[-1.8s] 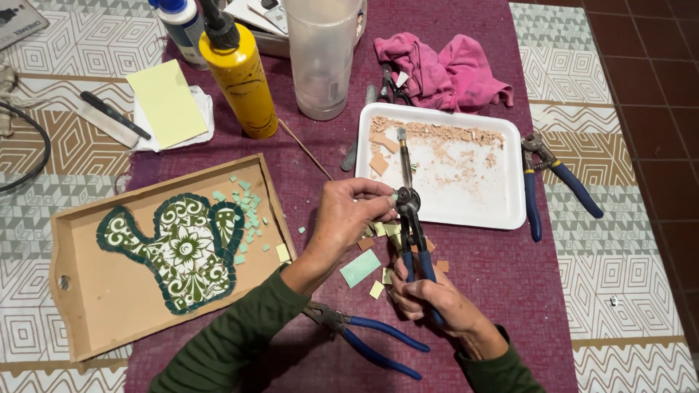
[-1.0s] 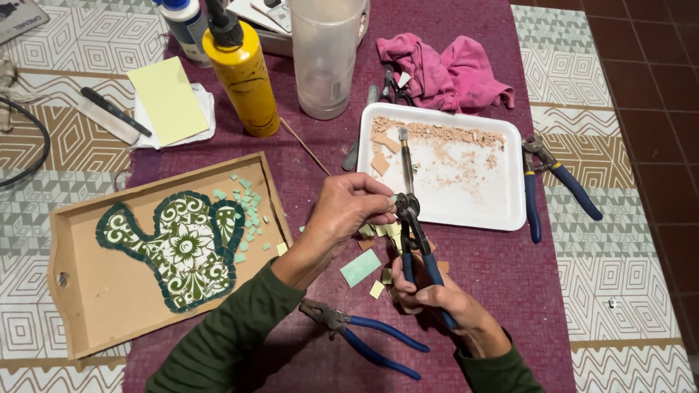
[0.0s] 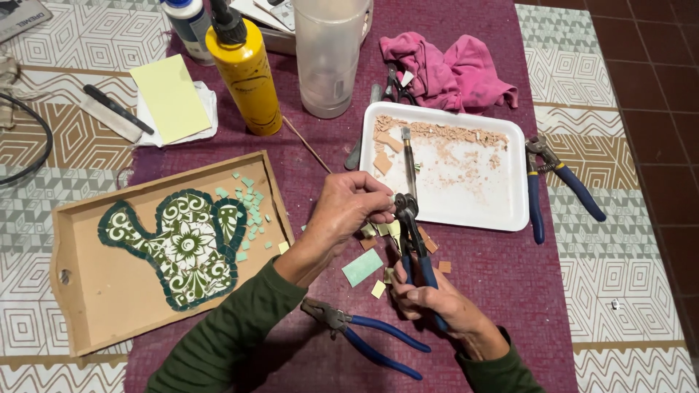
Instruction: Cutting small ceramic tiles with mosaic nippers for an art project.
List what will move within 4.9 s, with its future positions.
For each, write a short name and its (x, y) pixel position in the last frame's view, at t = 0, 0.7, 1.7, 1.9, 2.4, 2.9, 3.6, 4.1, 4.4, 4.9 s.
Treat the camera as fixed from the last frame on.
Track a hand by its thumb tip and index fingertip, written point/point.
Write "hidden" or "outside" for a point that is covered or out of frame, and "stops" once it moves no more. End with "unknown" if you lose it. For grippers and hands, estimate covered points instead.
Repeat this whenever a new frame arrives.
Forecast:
blue-handled wheeled mosaic nippers: (412, 245) (412, 247) (412, 247) (411, 248) (417, 242) (428, 237) (427, 240) (424, 242) (420, 244) (417, 244)
left hand: (390, 202)/(391, 198) (388, 208)/(389, 199) (388, 209)/(389, 205) (389, 212)/(390, 208) (391, 214)/(400, 189) (398, 207)/(398, 200) (393, 207)/(400, 186) (391, 204)/(394, 194) stops
right hand: (414, 299)/(401, 281) (420, 302)/(399, 279) (420, 299)/(400, 282) (420, 299)/(402, 284) (420, 291)/(409, 278) (430, 285)/(413, 272) (432, 291)/(414, 273) (427, 295)/(408, 273) (425, 297)/(393, 272) (423, 296)/(390, 271)

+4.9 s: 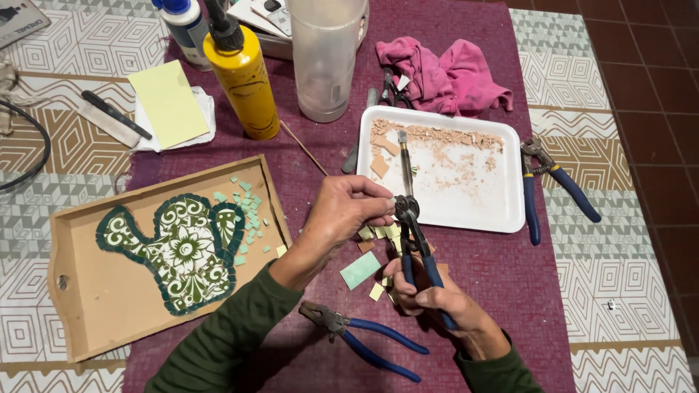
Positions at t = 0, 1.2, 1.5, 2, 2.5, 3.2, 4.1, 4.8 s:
right hand: (421, 298)/(389, 273) (430, 293)/(390, 271) (427, 299)/(388, 272) (426, 307)/(385, 274) (421, 301)/(389, 278) (415, 306)/(401, 285) (418, 309)/(396, 283) (421, 311)/(396, 282)

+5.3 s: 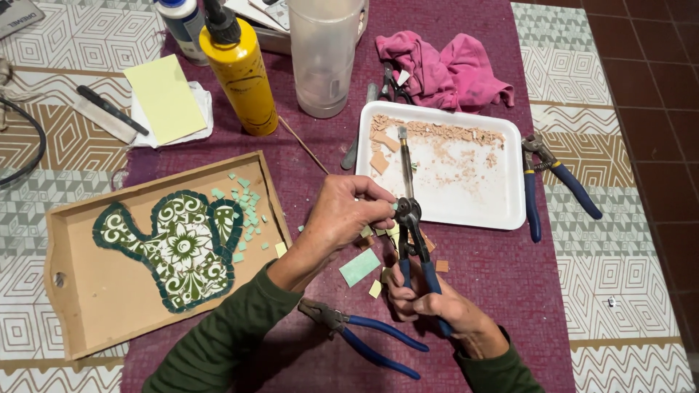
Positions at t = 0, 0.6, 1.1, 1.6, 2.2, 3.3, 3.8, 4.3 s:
blue-handled wheeled mosaic nippers: (414, 250) (425, 241) (423, 244) (415, 250) (415, 249) (414, 250) stops
right hand: (421, 310)/(401, 284) (429, 296)/(405, 271) (426, 300)/(401, 273) (422, 308)/(395, 275) (421, 302)/(400, 281) (423, 305)/(402, 283) stops

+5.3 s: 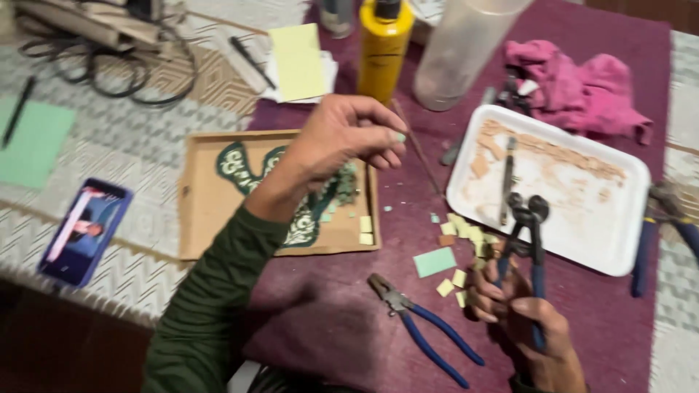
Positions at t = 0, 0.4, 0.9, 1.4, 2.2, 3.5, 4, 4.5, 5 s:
blue-handled wheeled mosaic nippers: (524, 247) (513, 242) (522, 241) (524, 245) (507, 246) (486, 253) stops
small mint-green tile piece: (400, 136) hidden hidden hidden (324, 218) stops
small mint-green tile piece: (435, 217) (435, 217) (435, 217) (458, 210) (498, 198) (485, 206) stops
left hand: (395, 137)/(404, 130) (311, 206)/(316, 206) (388, 215)/(400, 213) (408, 211)/(407, 213) (478, 199)/(481, 191) (468, 211)/(474, 205) (468, 211)/(471, 205) stops
right hand: (517, 305)/(492, 278) (504, 305)/(479, 274) (506, 311)/(485, 263) (504, 310)/(487, 268) (507, 304)/(474, 273) (486, 311)/(455, 277) (484, 311)/(464, 287) (487, 311)/(453, 278) (484, 312)/(454, 281)

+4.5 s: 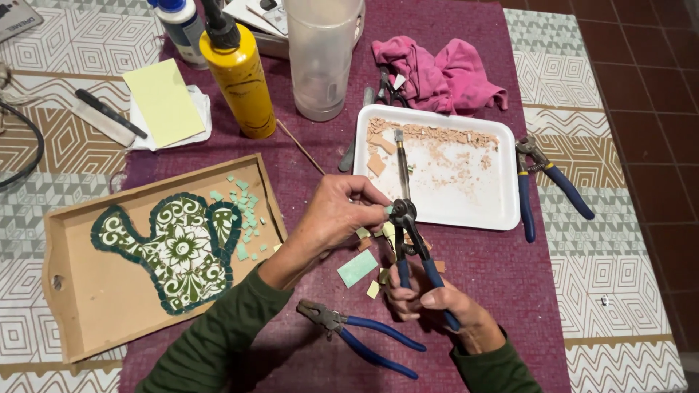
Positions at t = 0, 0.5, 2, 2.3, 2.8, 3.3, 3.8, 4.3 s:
left hand: (384, 218)/(388, 210) (383, 215)/(383, 212) (386, 220)/(386, 211) (385, 220)/(384, 212) (383, 217)/(393, 188) (387, 208)/(388, 201) (383, 215)/(386, 206) (384, 216)/(383, 210)
right hand: (423, 301)/(391, 280) (422, 303)/(393, 282) (421, 305)/(394, 279) (418, 304)/(396, 282) (423, 297)/(400, 277) (424, 293)/(402, 271) (424, 305)/(397, 282) (424, 308)/(395, 284)

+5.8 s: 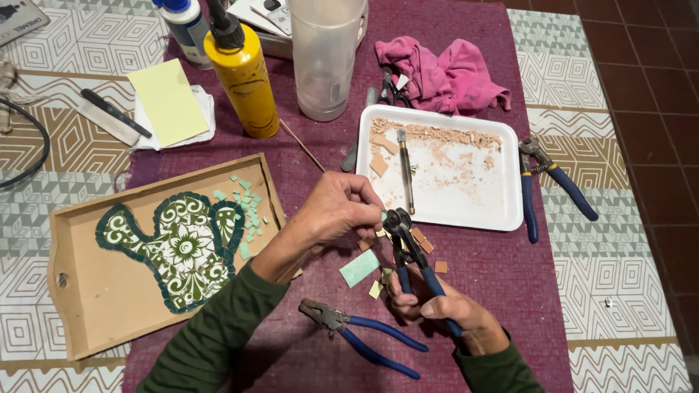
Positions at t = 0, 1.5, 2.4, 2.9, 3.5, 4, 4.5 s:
small mint-green tile piece: (383, 216) (387, 203) stops
left hand: (376, 221)/(378, 215) (384, 213)/(383, 199) (386, 214)/(387, 205) stops
right hand: (426, 311)/(398, 292) (423, 298)/(399, 275) (420, 303)/(395, 277) (416, 300)/(403, 282) (418, 304)/(395, 279) stops

